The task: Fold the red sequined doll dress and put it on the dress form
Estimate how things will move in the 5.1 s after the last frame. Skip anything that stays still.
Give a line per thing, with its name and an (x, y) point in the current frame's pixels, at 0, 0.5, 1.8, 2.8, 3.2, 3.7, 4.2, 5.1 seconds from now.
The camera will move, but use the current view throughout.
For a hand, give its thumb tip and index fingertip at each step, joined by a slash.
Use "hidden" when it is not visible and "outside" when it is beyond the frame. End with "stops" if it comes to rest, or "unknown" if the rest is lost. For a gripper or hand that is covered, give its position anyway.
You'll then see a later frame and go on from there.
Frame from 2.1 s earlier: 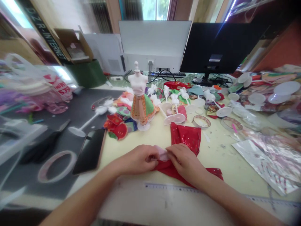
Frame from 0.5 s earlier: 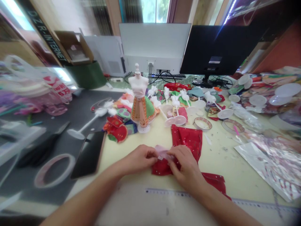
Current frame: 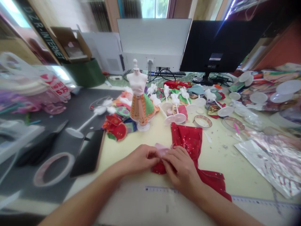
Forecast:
red sequined doll dress: (187, 145) (187, 146) (189, 148) stops
left hand: (158, 160)/(157, 165) (159, 162)/(159, 168) (161, 158)/(161, 163) (160, 151)/(162, 150) (162, 158)/(162, 161) (160, 158)/(163, 161) (160, 160)/(162, 164) (154, 163)/(157, 167)
right hand: (167, 159)/(161, 159) (167, 159)/(162, 162) (168, 159)/(170, 164) (168, 158)/(168, 163) (168, 157)/(168, 163) (167, 158)/(167, 164) (168, 159)/(167, 166) (167, 159)/(165, 164)

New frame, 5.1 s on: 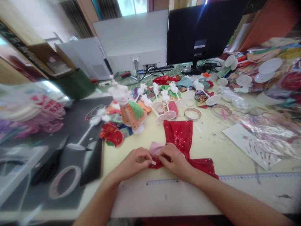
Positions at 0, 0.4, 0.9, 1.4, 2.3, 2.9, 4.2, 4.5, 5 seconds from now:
red sequined doll dress: (180, 142) (179, 143) (181, 142) (181, 142) (178, 148) (179, 142) stops
left hand: (149, 162)/(152, 165) (149, 161)/(151, 165) (149, 161)/(152, 164) (151, 159)/(152, 164) (152, 158)/(152, 165) (151, 161)/(153, 165) (155, 160)/(161, 157) (154, 159)/(159, 159) (153, 159)/(155, 162)
right hand: (160, 156)/(159, 161) (160, 156)/(156, 159) (160, 159)/(159, 162) (163, 156)/(162, 161) (194, 115)/(191, 116) (167, 158)/(158, 150) (167, 158)/(159, 153) (166, 158)/(159, 154) (162, 162)/(162, 166)

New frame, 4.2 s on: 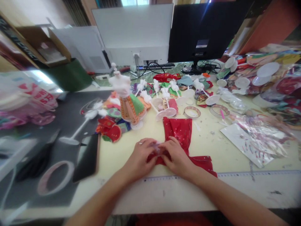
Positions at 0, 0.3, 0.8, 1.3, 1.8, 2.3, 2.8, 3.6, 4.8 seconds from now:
red sequined doll dress: (180, 140) (181, 140) (180, 140) (179, 140) (179, 140) (179, 141) (179, 140) (177, 147) (177, 143)
left hand: (155, 156)/(161, 153) (153, 155)/(158, 156) (152, 155)/(155, 159) (154, 157)/(157, 160) (155, 157)/(158, 161) (155, 157)/(157, 162) (151, 156)/(153, 159) (150, 155)/(154, 158) (152, 152)/(155, 152)
right hand: (166, 154)/(159, 149) (166, 155)/(159, 150) (162, 158)/(161, 162) (161, 157)/(160, 161) (162, 158)/(161, 162) (163, 158)/(161, 163) (165, 156)/(164, 161) (206, 111)/(203, 114) (167, 170)/(162, 170)

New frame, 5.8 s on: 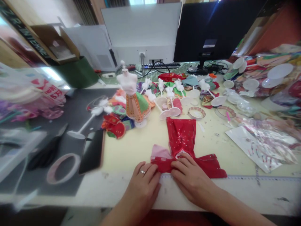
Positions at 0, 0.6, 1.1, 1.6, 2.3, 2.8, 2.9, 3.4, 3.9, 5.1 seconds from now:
left hand: (158, 181)/(162, 174) (161, 182)/(163, 172) (150, 155)/(153, 149) (151, 153)/(153, 154) (151, 156)/(152, 159) (147, 166)/(150, 165) (150, 174)/(153, 171) (153, 176)/(156, 171) (153, 176)/(156, 171) (156, 176)/(155, 165)
right hand: (176, 175)/(171, 176) (168, 151)/(166, 153) (165, 152)/(162, 156) (165, 153)/(162, 156) (162, 156)/(157, 157) (158, 156)/(155, 158) (159, 156)/(155, 159) (159, 156)/(154, 158) (159, 156)/(154, 158) (163, 154)/(158, 155)

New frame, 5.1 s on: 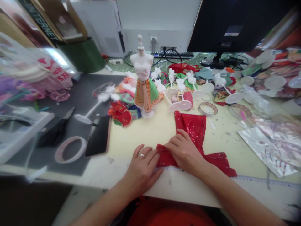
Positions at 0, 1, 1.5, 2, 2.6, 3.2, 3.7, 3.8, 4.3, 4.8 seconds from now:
red sequined doll dress: (192, 139) (192, 137) (192, 138) (192, 137) (193, 138) (192, 139) (192, 139) (192, 139) (193, 139) (195, 146)
left hand: (162, 167)/(161, 156) (162, 166)/(162, 154) (161, 165)/(162, 154) (170, 174)/(167, 155) (170, 173)/(165, 156) (172, 173)/(166, 152) (171, 170)/(163, 152) (171, 169)/(164, 151) (167, 166)/(165, 153) (163, 165)/(165, 151)
right hand: (171, 147)/(164, 147) (178, 151)/(173, 154) (178, 152)/(174, 155) (178, 152)/(173, 155) (177, 153)/(174, 156) (173, 160)/(169, 154) (176, 160)/(173, 157) (175, 161)/(172, 156) (176, 161)/(173, 157) (202, 171)/(196, 162)

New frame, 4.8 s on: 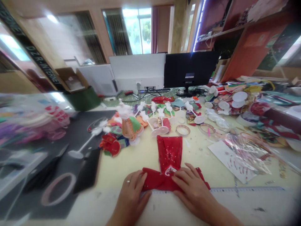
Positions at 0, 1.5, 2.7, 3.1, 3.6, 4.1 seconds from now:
red sequined doll dress: (170, 165) (177, 157) (171, 177) (167, 174) (166, 171) (166, 170)
left hand: (146, 189)/(147, 175) (144, 150)/(145, 152) (155, 153)/(158, 156) (153, 152)/(155, 148) (160, 197)/(160, 203) (160, 204)/(160, 204)
right hand: (176, 188)/(170, 180) (205, 147)/(205, 148) (184, 144)/(185, 148) (175, 152)/(171, 149) (181, 208)/(176, 200) (175, 201)/(175, 206)

